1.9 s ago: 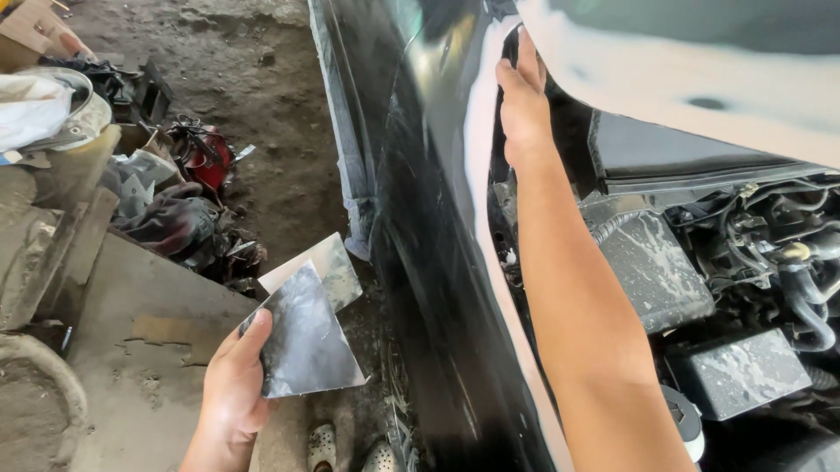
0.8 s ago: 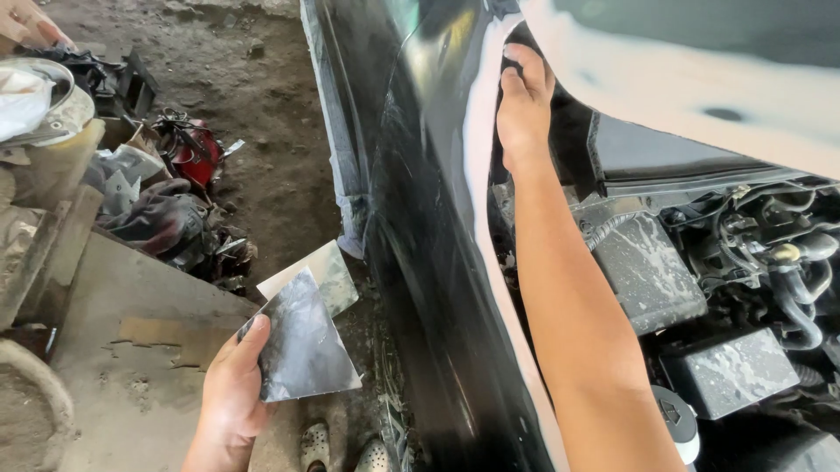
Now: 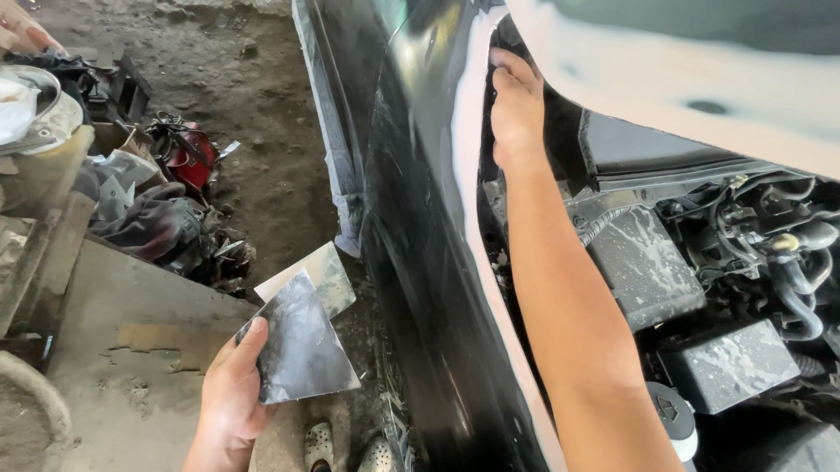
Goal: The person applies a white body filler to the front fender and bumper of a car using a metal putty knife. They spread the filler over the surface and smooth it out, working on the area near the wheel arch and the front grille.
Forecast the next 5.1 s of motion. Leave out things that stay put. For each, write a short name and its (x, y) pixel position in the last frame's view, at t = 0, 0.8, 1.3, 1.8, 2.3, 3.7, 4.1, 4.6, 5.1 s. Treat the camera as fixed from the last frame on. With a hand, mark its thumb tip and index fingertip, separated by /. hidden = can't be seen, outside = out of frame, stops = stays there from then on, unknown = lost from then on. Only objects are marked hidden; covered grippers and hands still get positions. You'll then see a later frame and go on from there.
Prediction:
dark steel putty spreader with black grip: (301, 345) (286, 351) (289, 351) (293, 350) (292, 352) (276, 372) (279, 375) (283, 366) (327, 316)
pale filler-smeared metal spreader: (318, 279) (298, 283) (302, 285) (305, 286) (306, 287) (287, 304) (289, 307) (295, 294) (355, 241)
left hand: (255, 322)/(282, 319) (237, 328)/(266, 321) (241, 328)/(270, 322) (245, 330)/(272, 324) (246, 331)/(273, 324) (225, 353)/(255, 345) (229, 357)/(258, 348) (234, 344)/(264, 334) (290, 289)/(322, 283)
right hand: (500, 69)/(491, 48) (469, 67)/(501, 24) (473, 71)/(514, 24) (473, 70)/(519, 27) (476, 70)/(519, 31) (483, 68)/(516, 27) (485, 66)/(512, 21) (529, 102)/(542, 75) (239, 471)/(317, 304)

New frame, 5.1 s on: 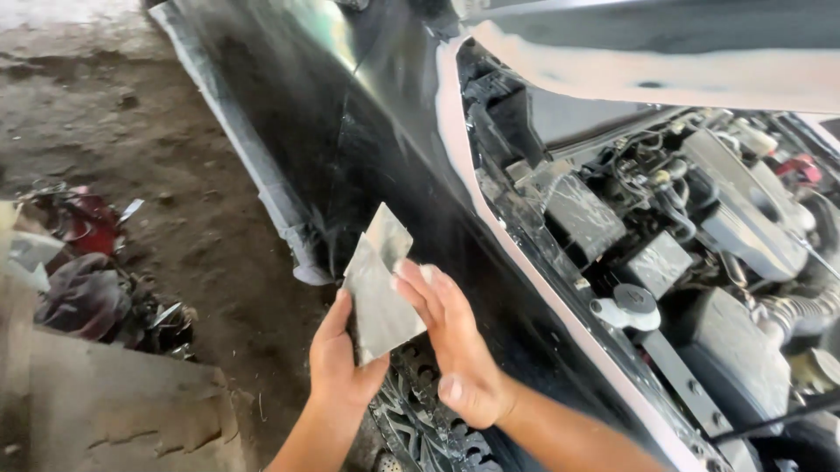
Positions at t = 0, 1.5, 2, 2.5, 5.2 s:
dark steel putty spreader with black grip: (379, 309) (387, 399) (426, 446) outside hidden
pale filler-smeared metal spreader: (387, 240) (406, 337) (460, 373) (531, 420) hidden
left hand: (341, 295)/(365, 283) (368, 363)/(395, 365) unknown
right hand: (445, 381)/(432, 268) (428, 418)/(393, 462) unknown

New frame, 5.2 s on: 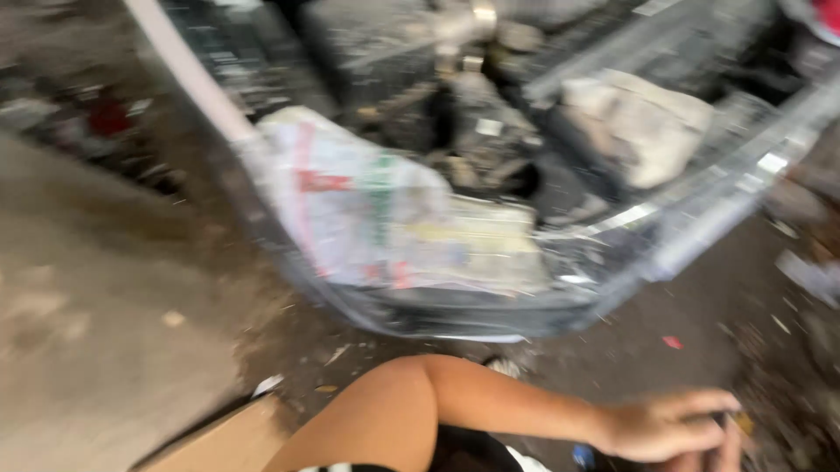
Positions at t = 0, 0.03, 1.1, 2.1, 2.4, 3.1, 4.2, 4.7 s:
left hand: (712, 422)/(728, 403) (720, 425)/(732, 405) outside outside outside outside outside outside
right hand: (654, 435)/(668, 412) (654, 435)/(668, 412) outside outside outside outside outside outside

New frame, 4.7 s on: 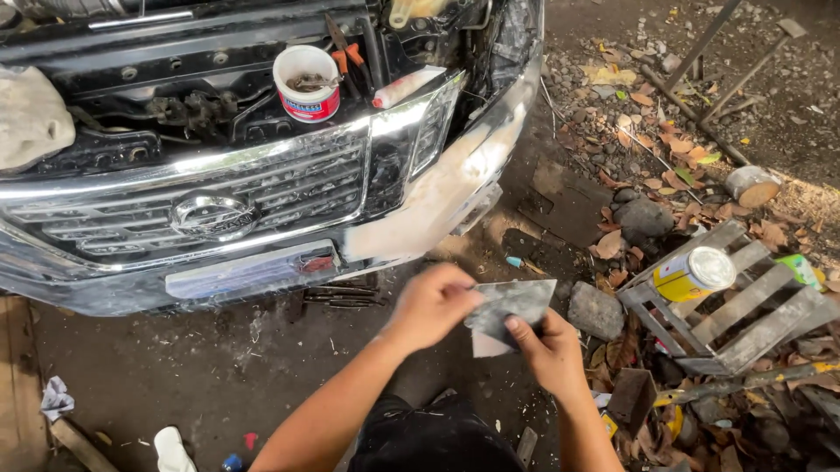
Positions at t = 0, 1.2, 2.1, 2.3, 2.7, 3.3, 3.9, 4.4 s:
dark steel putty spreader with black grip: (512, 307) (484, 329) (492, 314) (468, 314) (463, 335) (385, 328) (374, 319) (380, 305)
pale filler-smeared metal spreader: (490, 341) (468, 373) (449, 328) (426, 329) (416, 342) (333, 287) (402, 263) (376, 267)
left hand: (473, 303)/(462, 302) (444, 316)/(449, 314) (369, 428)/(364, 439) (378, 417)/(383, 407) (330, 377)/(354, 360) (304, 305)/(356, 247) (351, 245)/(413, 234) (357, 281)/(382, 247)
right hand: (514, 321)/(514, 314) (496, 327)/(488, 324) (510, 319)/(492, 307) (488, 320)/(468, 313) (479, 340)/(463, 329) (399, 325)/(395, 306) (385, 335)/(385, 291) (379, 318)/(384, 292)

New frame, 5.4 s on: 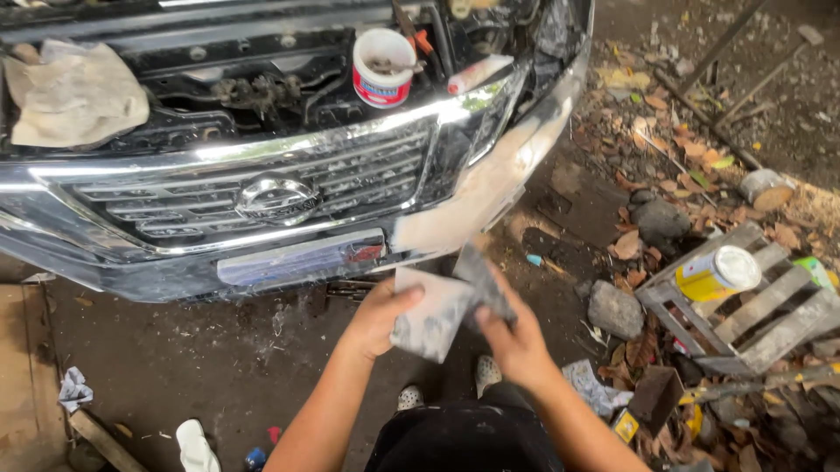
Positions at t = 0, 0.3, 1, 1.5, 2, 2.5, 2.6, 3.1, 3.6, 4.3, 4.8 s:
dark steel putty spreader with black grip: (484, 285) (429, 303) (433, 304) (500, 244) (481, 269) (434, 332) (445, 324) (446, 390) (480, 339) (468, 256) (450, 307)
pale filler-smeared metal spreader: (430, 315) (428, 263) (415, 262) (470, 320) (426, 295) (369, 279) (403, 308) (427, 349) (435, 326) (431, 267) (419, 339)
left hand: (422, 289)/(432, 275) (405, 266)/(435, 242) (414, 267)/(420, 240) (464, 325)/(468, 290) (420, 299)/(421, 275) (384, 295)/(381, 277) (394, 305)/(397, 293) (428, 334)/(428, 314) (408, 327)/(406, 330) (480, 380)/(470, 330) (396, 294)/(364, 254)
right hand: (478, 307)/(478, 262) (434, 326)/(436, 283) (437, 317)/(435, 281) (504, 254)/(515, 230) (485, 287)/(492, 279) (437, 334)/(431, 321) (431, 340)/(431, 314) (432, 366)/(440, 360) (486, 334)/(480, 347) (467, 276)/(459, 286) (450, 320)/(449, 326)

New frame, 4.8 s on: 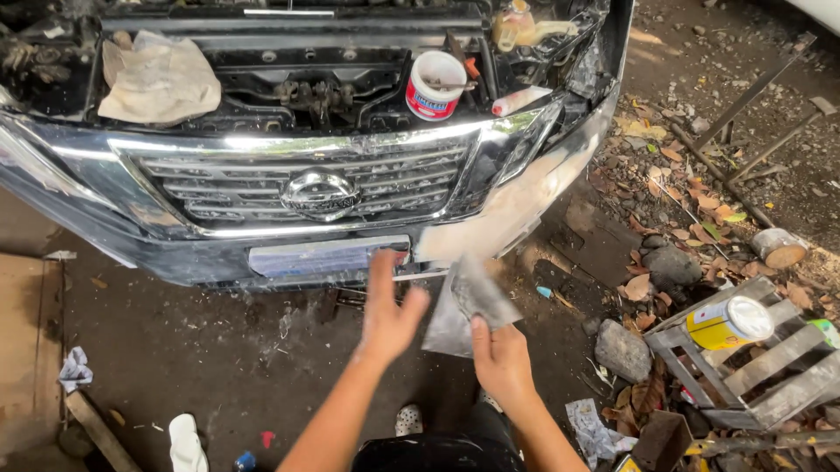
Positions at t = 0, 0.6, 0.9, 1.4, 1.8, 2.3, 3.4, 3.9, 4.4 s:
dark steel putty spreader with black grip: (472, 308) (467, 303) (457, 304) (469, 330) (455, 348) (448, 358) hidden (743, 223) (726, 112)
pale filler-smeared metal spreader: (440, 336) (427, 339) (421, 341) (411, 344) (428, 346) (431, 313) hidden hidden (703, 101)
left hand: (424, 288)/(398, 247) (439, 301)/(445, 268) (435, 302)/(433, 277) (406, 335)/(424, 332) (429, 346)/(419, 330) (432, 330)/(430, 311) (637, 264)/(641, 256) (699, 196)/(680, 197) (705, 111)/(703, 122)
right hand: (472, 319)/(469, 327) (456, 322)/(453, 297) (448, 328)/(442, 313) (470, 339)/(472, 326) (452, 364)/(452, 341) (447, 364)/(445, 352) (618, 295)/(614, 286) (751, 226)/(739, 227) (735, 122)/(723, 121)

